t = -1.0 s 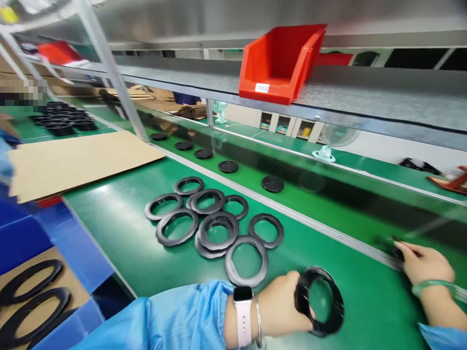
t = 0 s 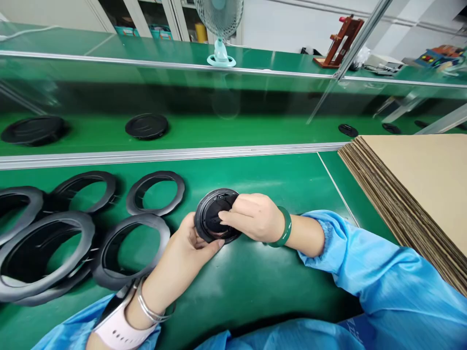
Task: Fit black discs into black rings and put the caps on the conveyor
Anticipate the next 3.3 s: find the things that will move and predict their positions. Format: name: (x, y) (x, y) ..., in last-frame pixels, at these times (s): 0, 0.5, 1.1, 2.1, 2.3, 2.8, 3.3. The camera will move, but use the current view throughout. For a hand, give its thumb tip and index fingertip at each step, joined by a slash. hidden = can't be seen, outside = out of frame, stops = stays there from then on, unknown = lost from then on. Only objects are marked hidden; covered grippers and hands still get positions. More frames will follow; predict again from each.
left hand: (225, 237)/(213, 217) (224, 240)/(214, 221) (225, 242)/(215, 221) (223, 234)/(209, 212) (227, 243)/(208, 211) (220, 230)/(214, 213) (206, 227)/(201, 202)
right hand: (224, 221)/(222, 220) (222, 225)/(225, 223) (221, 225)/(225, 222) (230, 196)/(227, 188) (226, 202)/(229, 200) (225, 206)/(234, 203) (223, 215)/(226, 197)

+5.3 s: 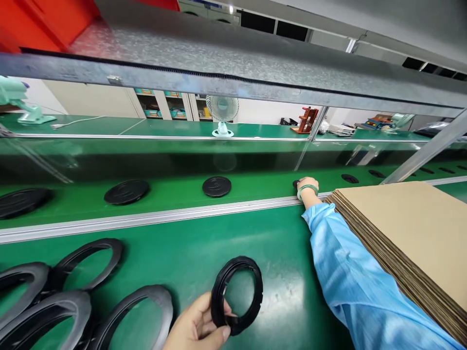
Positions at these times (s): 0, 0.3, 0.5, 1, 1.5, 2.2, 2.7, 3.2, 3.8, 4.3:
black plastic ring: hidden (230, 296) (222, 292) (222, 286) (223, 286) (225, 288) (223, 287) (225, 291) (226, 293) (227, 300)
black plastic disc: hidden (293, 186) (264, 202) (224, 289) (224, 291) (225, 290) (228, 291) (228, 292) (227, 296) (224, 304)

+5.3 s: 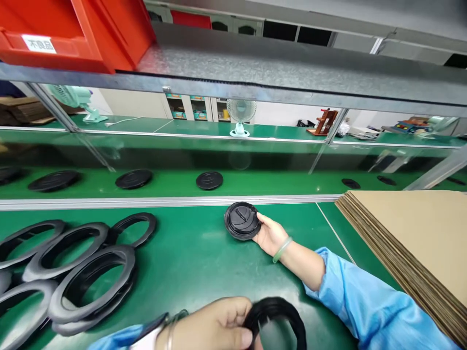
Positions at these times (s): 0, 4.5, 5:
black plastic ring: (242, 221) (235, 181) (236, 185)
black plastic disc: (242, 220) (235, 180) (235, 184)
right hand: (255, 215)/(247, 215) (241, 201)/(242, 183) (248, 191)/(249, 180)

